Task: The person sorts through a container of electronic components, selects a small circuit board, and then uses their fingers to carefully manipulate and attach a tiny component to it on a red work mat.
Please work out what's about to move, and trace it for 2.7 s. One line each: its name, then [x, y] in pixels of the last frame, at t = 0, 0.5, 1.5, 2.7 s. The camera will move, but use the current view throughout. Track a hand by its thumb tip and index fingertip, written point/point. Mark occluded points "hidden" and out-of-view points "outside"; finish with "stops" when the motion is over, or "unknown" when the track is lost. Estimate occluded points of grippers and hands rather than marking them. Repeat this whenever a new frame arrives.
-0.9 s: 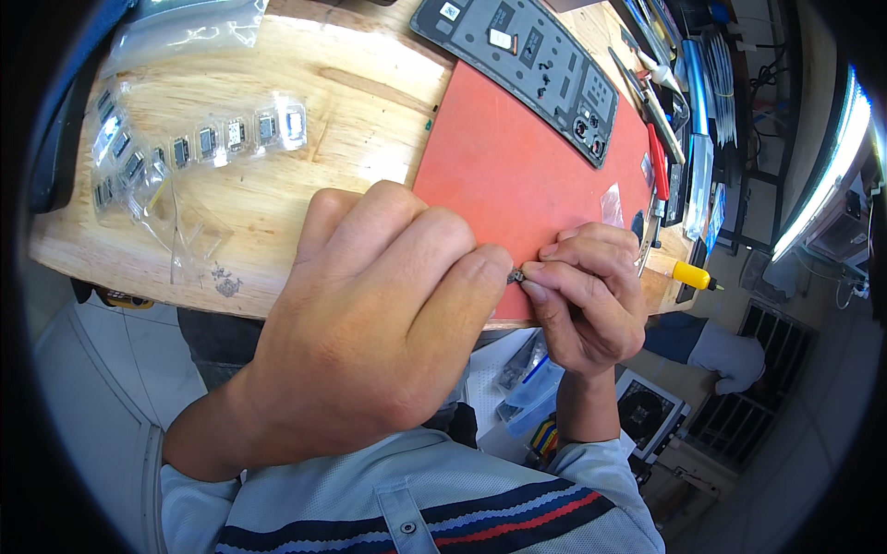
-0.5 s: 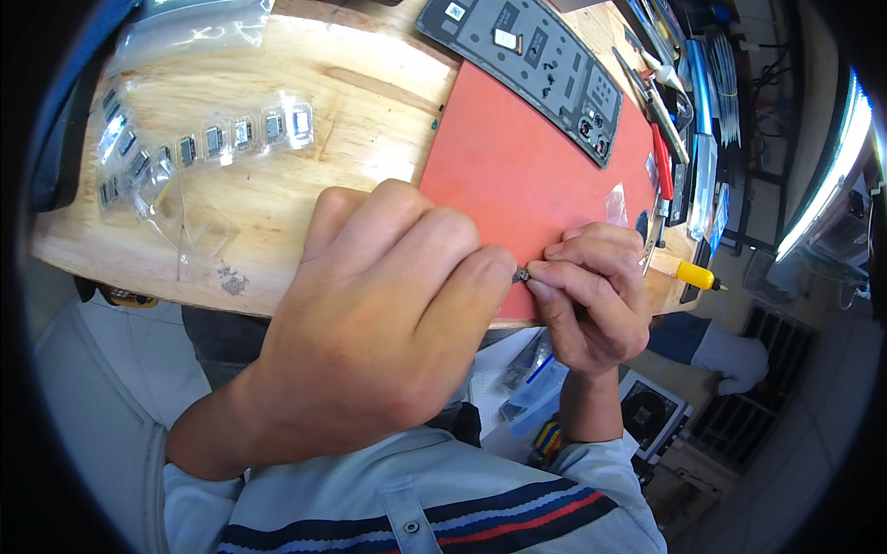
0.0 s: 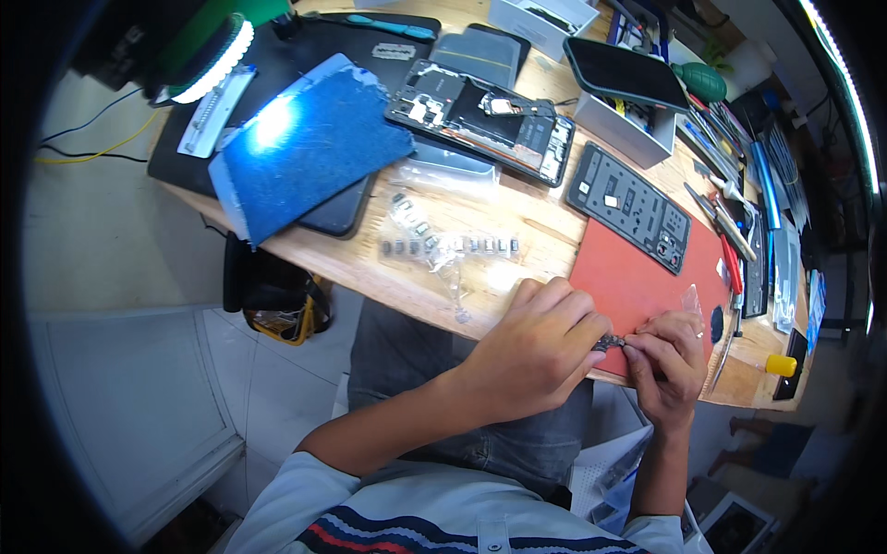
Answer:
small dark circuit board: [607, 342] [601, 325] [621, 261] [615, 281]
tiny metal component: [622, 341] [640, 314] hidden hidden
left hand: [594, 358]/[604, 334] [592, 340]/[597, 320] [604, 281]/[609, 251] [600, 304]/[606, 272]
right hand: [626, 349]/[632, 338] [643, 321]/[650, 317] [662, 247]/[666, 251] [656, 267]/[658, 270]

